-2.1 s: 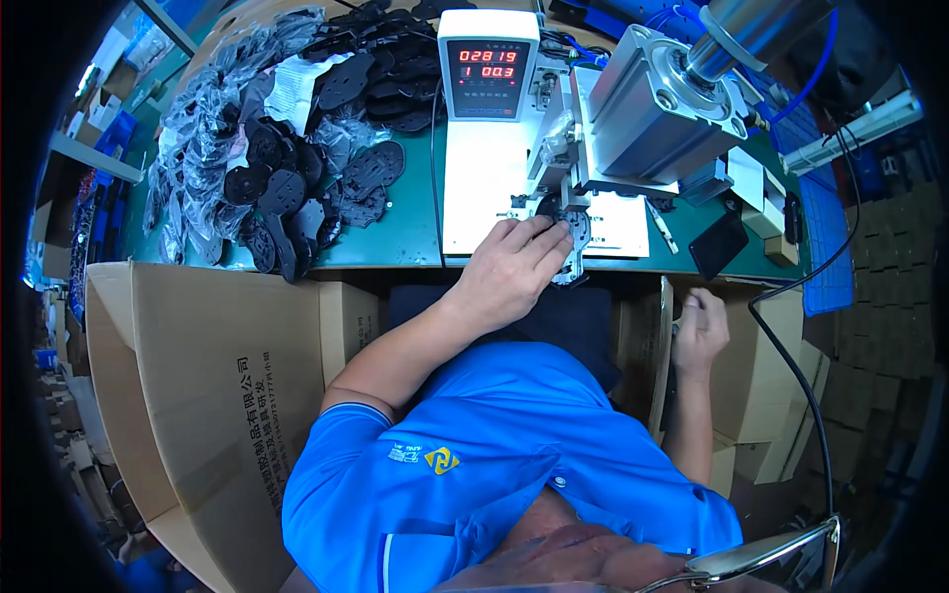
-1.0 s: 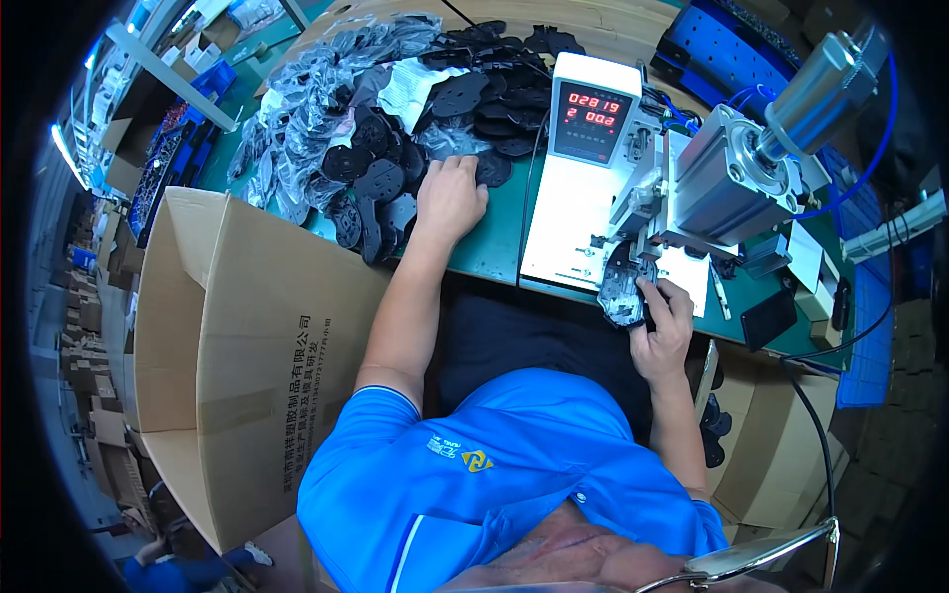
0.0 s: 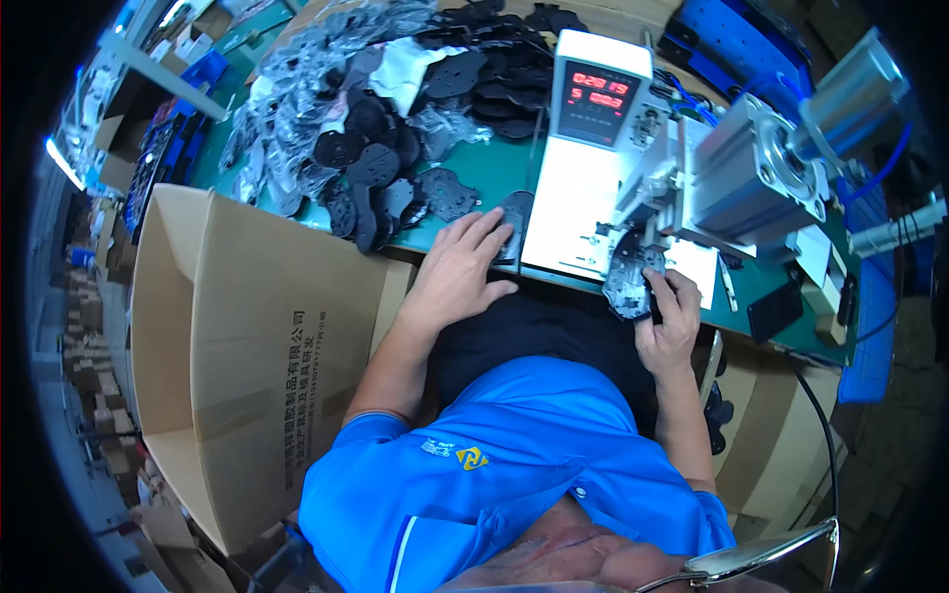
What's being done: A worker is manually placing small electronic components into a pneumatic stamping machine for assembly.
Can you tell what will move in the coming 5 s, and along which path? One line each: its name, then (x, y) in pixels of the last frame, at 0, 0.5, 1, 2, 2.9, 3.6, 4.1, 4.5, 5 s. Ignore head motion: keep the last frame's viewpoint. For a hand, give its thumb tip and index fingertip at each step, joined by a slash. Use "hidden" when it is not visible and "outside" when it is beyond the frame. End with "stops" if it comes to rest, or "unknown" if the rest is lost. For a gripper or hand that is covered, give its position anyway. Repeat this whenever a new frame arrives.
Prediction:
black plastic plate: (633, 276) (625, 274) (700, 343) hidden hidden hidden hidden hidden hidden
black plastic plate: (512, 230) (490, 246) (637, 285) (631, 273) (632, 273) (629, 273) (628, 274) (629, 277) (711, 333)
black plastic plate: (446, 193) (446, 193) (446, 193) (446, 193) (446, 193) (472, 224) (472, 238) (495, 233) (628, 281)
left hand: (504, 273)/(503, 224) (482, 261)/(483, 241) (604, 304)/(639, 289) (604, 289)/(633, 273) (503, 224)/(500, 187) (488, 271)/(479, 234) (461, 262)/(473, 231) (479, 253)/(485, 219) (587, 302)/(618, 280)
right hand: (644, 307)/(647, 269) (641, 306)/(645, 268) (697, 362)/(711, 337) (742, 372)/(746, 367) (642, 308)/(646, 269) (644, 310)/(646, 269) (643, 312)/(646, 272) (631, 307)/(643, 271) (709, 352)/(722, 328)

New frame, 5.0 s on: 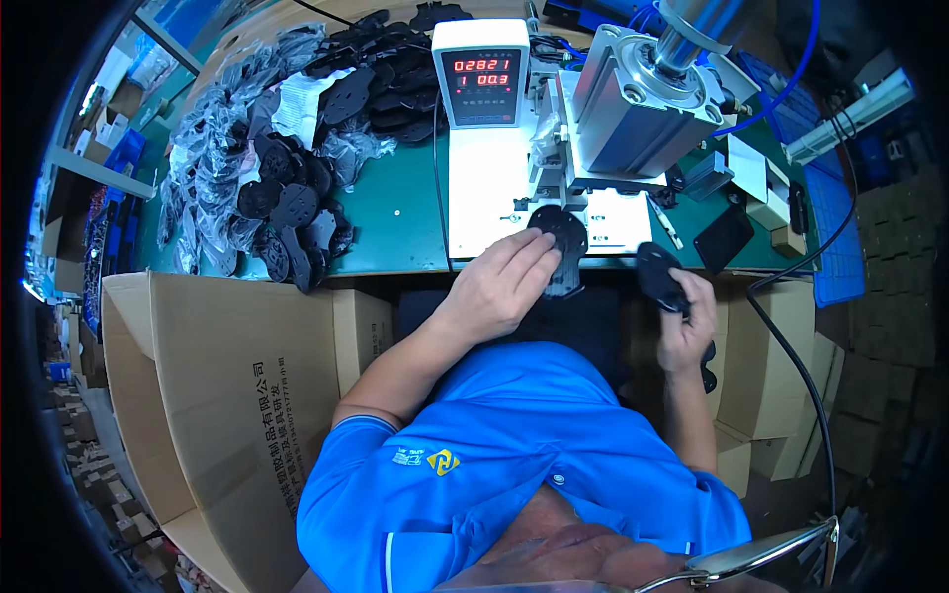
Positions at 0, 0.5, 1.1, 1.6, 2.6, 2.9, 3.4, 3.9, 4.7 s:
black plastic plate: (661, 279) (722, 355) hidden hidden hidden hidden hidden hidden hidden
black plastic plate: (559, 249) (565, 240) (567, 240) (565, 239) (567, 240) (565, 240) (565, 239) (567, 242) (673, 302)
black plastic plate: hidden hidden hidden hidden (309, 264) (317, 261) (330, 264) (415, 252) (539, 251)
left hand: (527, 280)/(551, 250) (543, 266)/(564, 238) (548, 269)/(565, 239) (466, 259)/(455, 221) (389, 227)/(362, 192) (337, 281)/(320, 249) (353, 245)/(347, 222) (430, 277)/(415, 243) (517, 284)/(531, 263)
right hand: (667, 298)/(673, 271) (720, 358)/(726, 354) (615, 278)/(612, 247) (585, 271)/(583, 236) (585, 267)/(586, 235) (584, 268)/(585, 235) (584, 270)/(585, 235) (584, 274)/(584, 238) (679, 320)/(686, 299)

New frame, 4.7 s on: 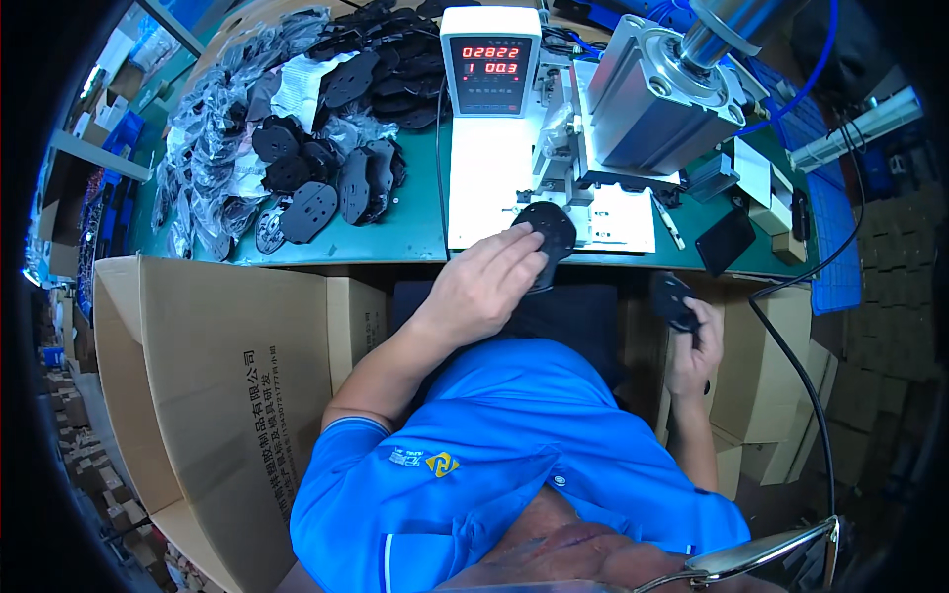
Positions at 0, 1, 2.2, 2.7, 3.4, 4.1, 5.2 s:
black plastic plate: (543, 245) (570, 235) (566, 235) (569, 235) (561, 237) (585, 241) hidden
black plastic plate: (308, 212) (308, 212) (310, 206) (352, 245) (409, 237) (509, 251) (566, 233)
left hand: (517, 278)/(533, 256) (557, 261)/(581, 236) (321, 221)/(285, 177) (371, 243)/(368, 223) (394, 279)/(400, 237) (482, 281)/(501, 246) (545, 267)/(572, 238)
right hand: (679, 321)/(686, 300) (704, 349)/(709, 338) (586, 266)/(585, 230) (589, 269)/(587, 231) (575, 271)/(578, 233) (590, 271)/(599, 235) (698, 319)/(700, 308)

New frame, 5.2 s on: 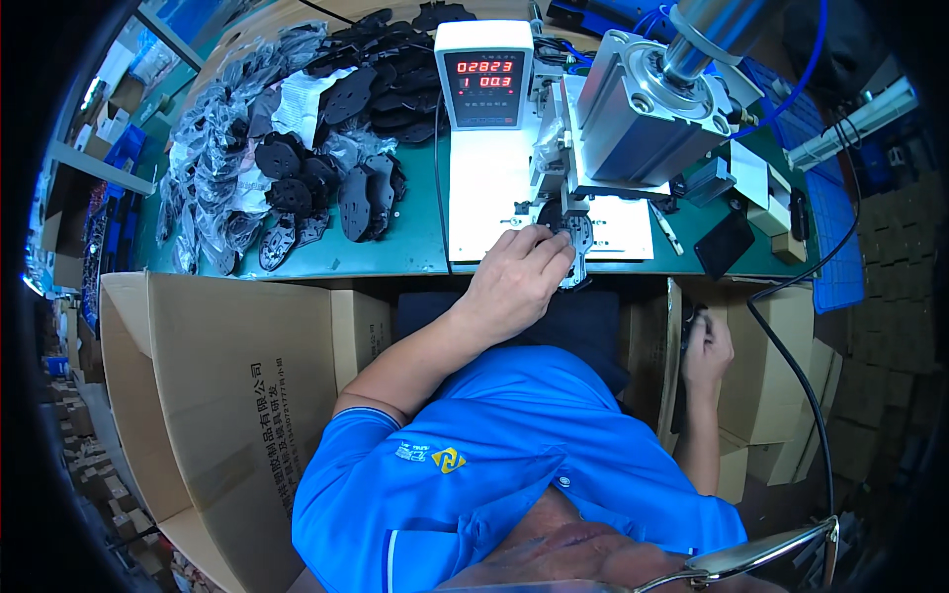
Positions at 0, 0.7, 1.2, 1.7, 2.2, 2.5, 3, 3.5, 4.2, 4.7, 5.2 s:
black plastic plate: (565, 243) (568, 244) (566, 244) (569, 245) (563, 245) (602, 260) (721, 344) hidden hidden hidden hidden
black plastic plate: (354, 203) (354, 203) (361, 207) (409, 247) (410, 250) (509, 287) (566, 247) stops
black plastic plate: hidden hidden hidden (354, 208) (354, 208) (354, 208) (354, 208) (354, 208) (354, 208) (372, 202) (450, 241)
left hand: (545, 277)/(571, 248) (446, 230)/(423, 193) (337, 196)/(330, 188) (398, 240)/(392, 227) (403, 277)/(401, 245) (475, 303)/(509, 279) (539, 265)/(563, 236) (543, 266)/(565, 237) (480, 254)/(478, 212) (383, 232)/(368, 213) (406, 246)/(432, 221)
right hand: (700, 324)/(701, 313) (582, 279)/(582, 243) (582, 280)/(581, 242) (585, 280)/(583, 243) (578, 279)/(580, 243) (612, 287)/(615, 255) (719, 353)/(725, 342) (706, 343)/(711, 333) (583, 282)/(580, 245) stops

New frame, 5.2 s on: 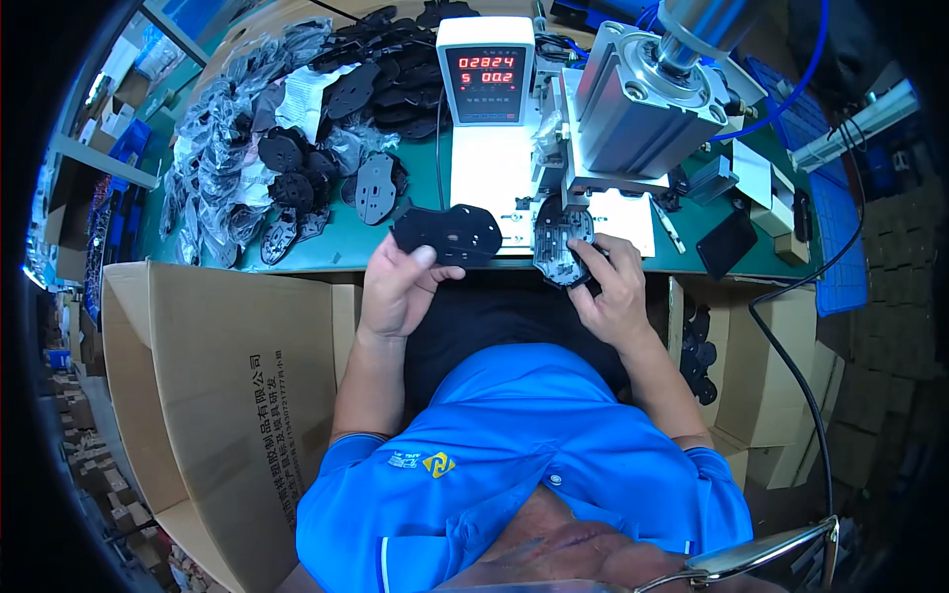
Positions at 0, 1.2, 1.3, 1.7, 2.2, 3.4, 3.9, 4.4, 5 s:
black plastic plate: (562, 242) (732, 338) (735, 361) hidden hidden hidden hidden hidden hidden
black plastic plate: (448, 236) (564, 245) (570, 244) (566, 242) (564, 243) (563, 240) (565, 243) (571, 241) (720, 336)
black plastic plate: (375, 188) (375, 188) (375, 188) (375, 188) (375, 188) (356, 179) (401, 240) (408, 255) (567, 240)
left hand: (404, 240)/(430, 216) (546, 268)/(568, 239) (547, 267)/(571, 239) (544, 262)/(567, 237) (542, 263)/(564, 237) (371, 202)/(353, 176) (375, 233)/(365, 212) (404, 280)/(411, 245) (543, 263)/(569, 236)
right hand: (576, 283)/(575, 243) (728, 349)/(733, 341) (730, 362)/(733, 359) (718, 380)/(727, 376) (674, 323)/(669, 314) (571, 280)/(576, 244) (573, 280)/(578, 244) (579, 277)/(585, 244) (716, 350)/(725, 338)

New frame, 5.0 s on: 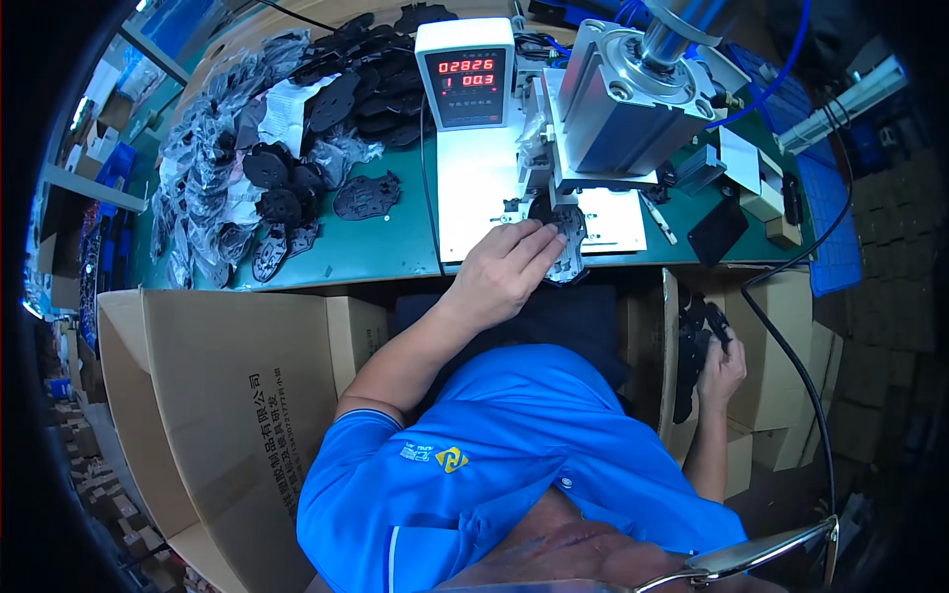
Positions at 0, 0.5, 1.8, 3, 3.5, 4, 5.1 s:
black plastic plate: (559, 240) (556, 240) (556, 243) (682, 296) (716, 364) hidden hidden
black plastic plate: (368, 196) (368, 196) (380, 236) (556, 244) stops
left hand: (536, 264)/(561, 236) (537, 265)/(559, 239) (404, 272)/(381, 240) (527, 267)/(555, 237) (536, 258)/(559, 233) (528, 257)/(554, 232) (537, 262)/(557, 232)
right hand: (714, 339)/(722, 326) (704, 336)/(708, 327) (575, 273)/(572, 232) (679, 313)/(689, 287) (716, 366)/(731, 355) (608, 279)/(609, 244) (577, 262)/(574, 228)

